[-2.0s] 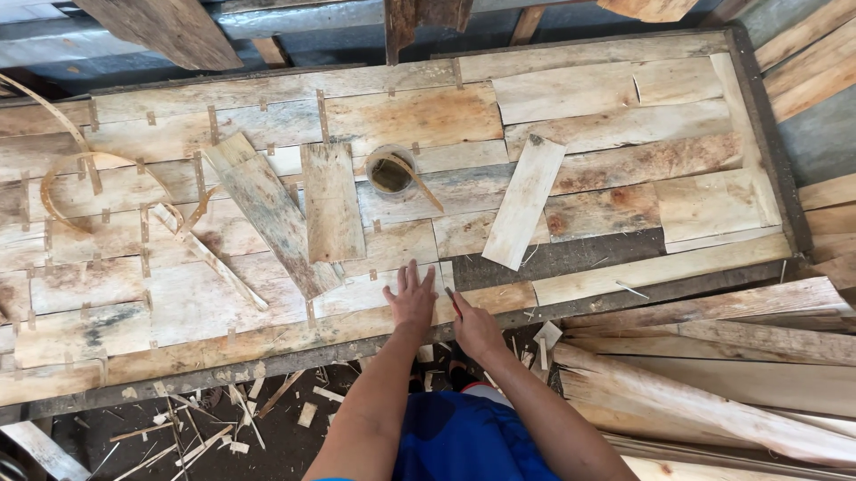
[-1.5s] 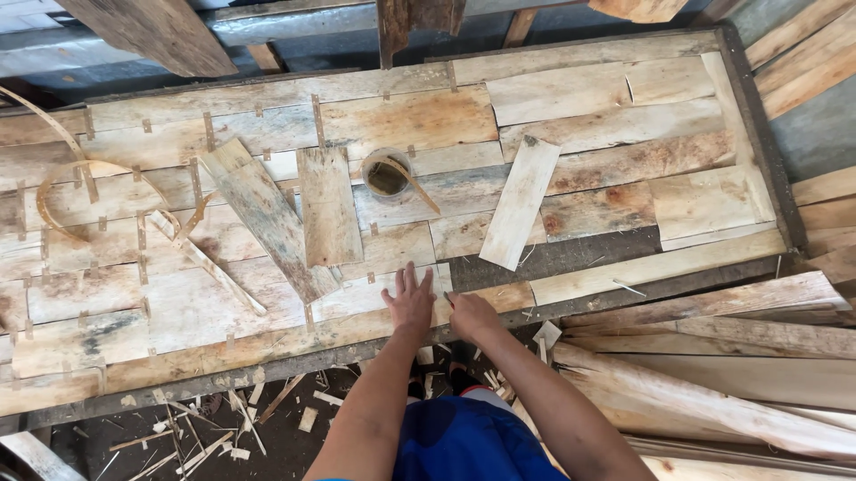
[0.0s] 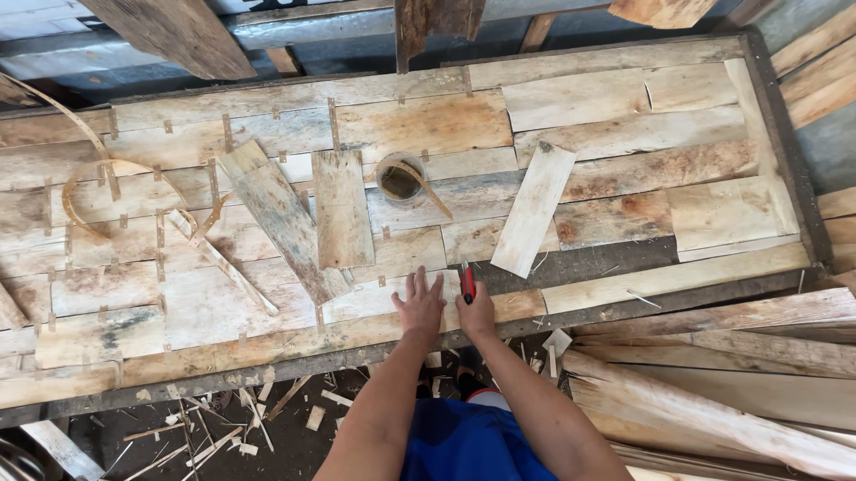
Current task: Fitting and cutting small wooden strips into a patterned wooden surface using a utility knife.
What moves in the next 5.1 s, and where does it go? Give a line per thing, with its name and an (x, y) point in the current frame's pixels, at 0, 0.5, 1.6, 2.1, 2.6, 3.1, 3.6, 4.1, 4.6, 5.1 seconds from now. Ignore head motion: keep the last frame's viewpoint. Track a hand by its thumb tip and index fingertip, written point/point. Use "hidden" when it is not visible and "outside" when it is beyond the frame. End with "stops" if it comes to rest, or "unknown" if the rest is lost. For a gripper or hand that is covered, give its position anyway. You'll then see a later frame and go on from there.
red utility knife: (467, 281) (485, 284) (555, 264) (548, 254) (556, 253) (552, 260) (577, 269) (619, 288) (673, 272) (682, 264)
pale wood veneer strip: (534, 210) (534, 210) (534, 210) (531, 211) (538, 210) (531, 228) (541, 261) (545, 272) (581, 278) (593, 275)
small pale veneer offcut: (453, 283) (472, 290) hidden hidden hidden hidden hidden hidden hidden hidden
left hand: (443, 303)/(439, 275) (445, 304)/(442, 275) (495, 273)/(482, 254) (495, 265)/(481, 260) (503, 275)/(505, 274) (495, 275)/(497, 265) (482, 274)/(485, 270) (486, 268)/(488, 262) (530, 272)/(518, 261) (530, 274)/(517, 259)
right hand: (456, 296)/(469, 288) (476, 302)/(484, 297) (541, 277)/(546, 270) (532, 270)/(536, 266) (535, 265)/(537, 260) (529, 273)/(534, 266) (551, 274)/(556, 272) (595, 287)/(606, 284) (652, 278)/(661, 274) (663, 274)/(671, 268)

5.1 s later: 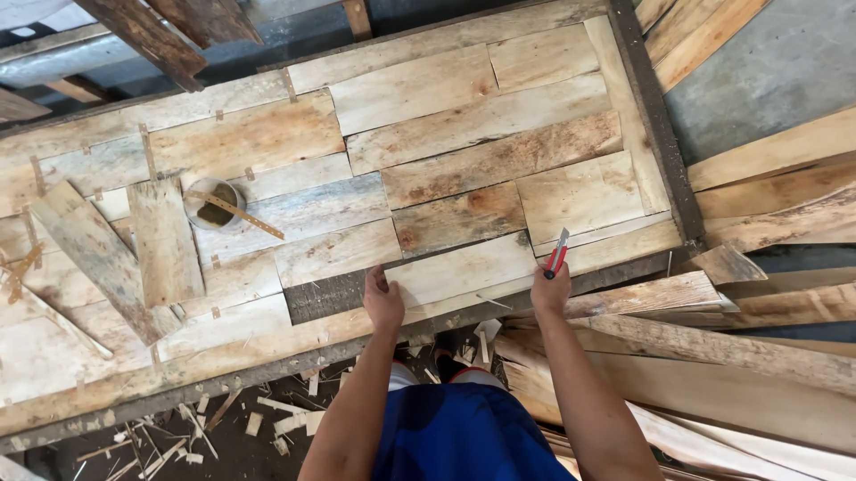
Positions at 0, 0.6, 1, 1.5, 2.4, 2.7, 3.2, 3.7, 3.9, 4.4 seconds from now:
left hand: (394, 281)/(379, 267) (393, 282)/(384, 268) (394, 281)/(385, 268) (394, 280)/(389, 270) (395, 279)/(389, 272) (417, 285)/(426, 279) (420, 294)/(441, 276) (420, 295)/(440, 276) (418, 294)/(441, 277) (419, 282)/(442, 274)

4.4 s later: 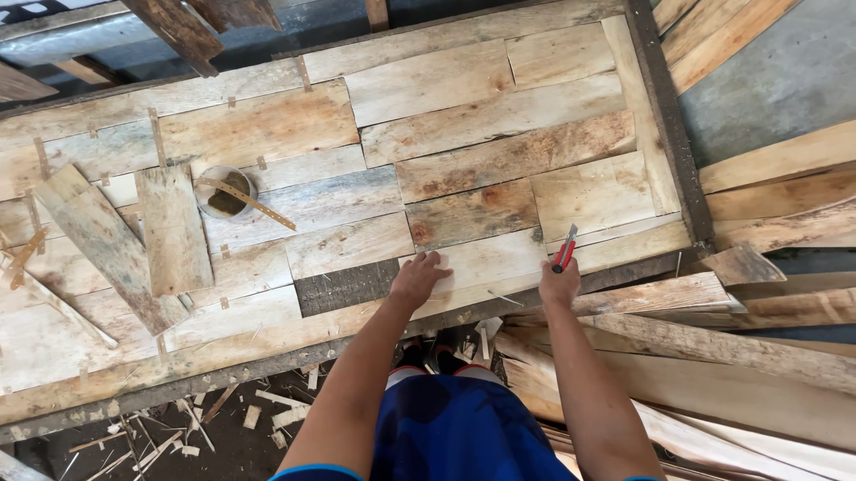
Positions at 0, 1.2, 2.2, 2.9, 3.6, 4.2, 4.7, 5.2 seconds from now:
red utility knife: (564, 250) (460, 295) (428, 293) stops
right hand: (543, 261)/(556, 257) (459, 298)/(460, 295) (425, 297)/(431, 293) (423, 295)/(429, 291) (422, 295)/(426, 292) (419, 294)/(432, 291) stops

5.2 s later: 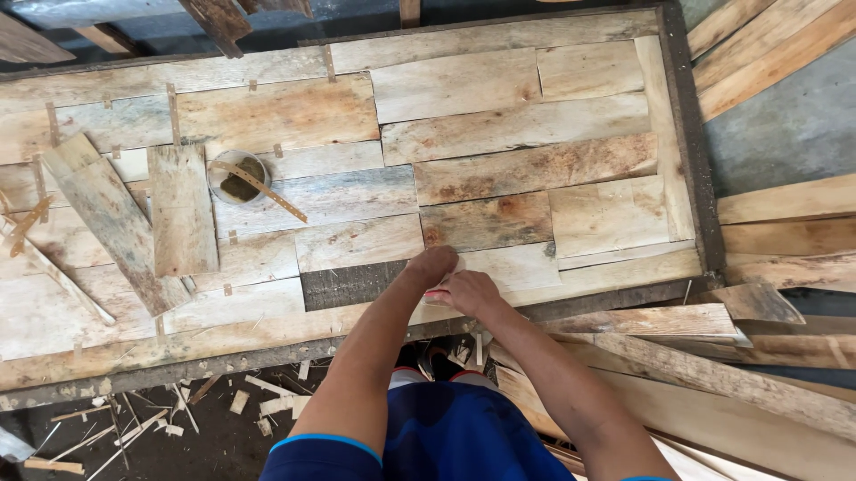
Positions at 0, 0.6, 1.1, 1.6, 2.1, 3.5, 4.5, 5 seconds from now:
red utility knife: (437, 293) (439, 283) (397, 211) (346, 195) (332, 184) (330, 190) (336, 197) (335, 199)
pale wood veneer strip: (490, 274) (479, 266) (440, 224) (374, 237) (371, 227) stops
left hand: (444, 271)/(450, 269) (392, 226)/(393, 237) (374, 225)/(381, 221) (342, 209)/(331, 192) (338, 215)/(329, 181) stops
right hand: (434, 299)/(445, 294) (434, 288)/(438, 288) (401, 218)/(403, 214) (343, 201)/(351, 188) (337, 204)/(336, 177) (334, 205)/(330, 176) (342, 214)/(338, 184) (343, 217)/(338, 185)

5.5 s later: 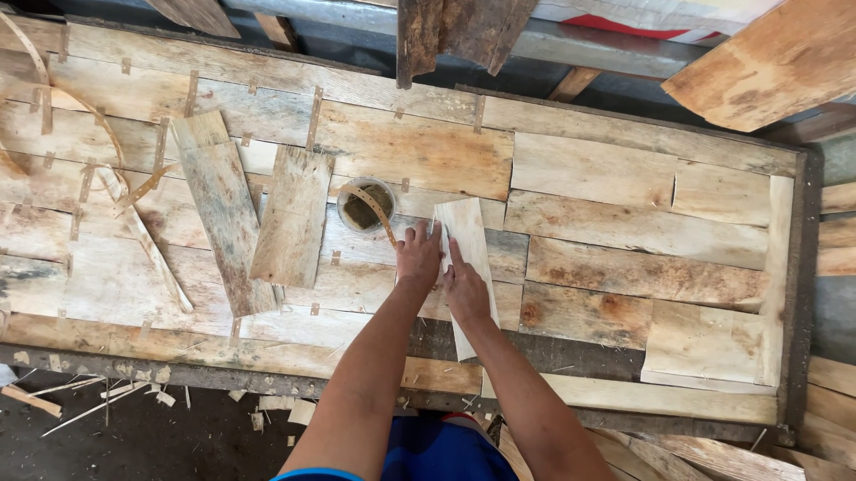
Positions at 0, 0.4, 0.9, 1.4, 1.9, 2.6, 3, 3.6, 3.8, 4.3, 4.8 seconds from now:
red utility knife: (448, 250) (450, 253) (451, 259) (456, 243) (462, 239) (457, 233) (453, 232) (452, 233) (451, 234) (451, 240) (450, 248)
pale wood veneer strip: (467, 278) (467, 277) (468, 278) (471, 264) stops
right hand: (448, 270)/(454, 238) (449, 276)/(456, 245) (451, 285)/(458, 253) (455, 269)/(462, 238) (460, 263)/(470, 233) (455, 251)/(464, 223) (451, 252)/(461, 223) (448, 255)/(460, 226) (447, 257)/(459, 228) (449, 265)/(459, 233) (449, 271)/(459, 239)

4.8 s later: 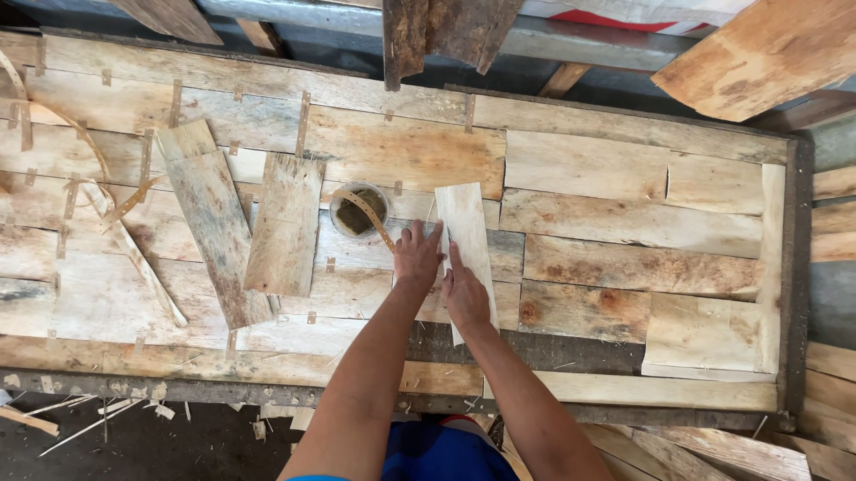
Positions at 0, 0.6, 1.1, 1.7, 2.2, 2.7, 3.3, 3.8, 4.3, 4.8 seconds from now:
red utility knife: (448, 251) (450, 256) (452, 259) (452, 265) (455, 270) (460, 244) (457, 243) (458, 244) (458, 249) (460, 258)
pale wood veneer strip: (467, 262) (467, 261) (467, 260) (467, 257) (468, 257) (474, 232) stops
right hand: (447, 274)/(456, 242) (447, 277)/(457, 246) (449, 283)/(458, 252) (450, 291)/(460, 261) (451, 299)/(461, 268) (455, 271)/(465, 239) (453, 270)/(464, 239) (452, 271)/(463, 240) (451, 276)/(464, 246) (453, 283)/(466, 254)

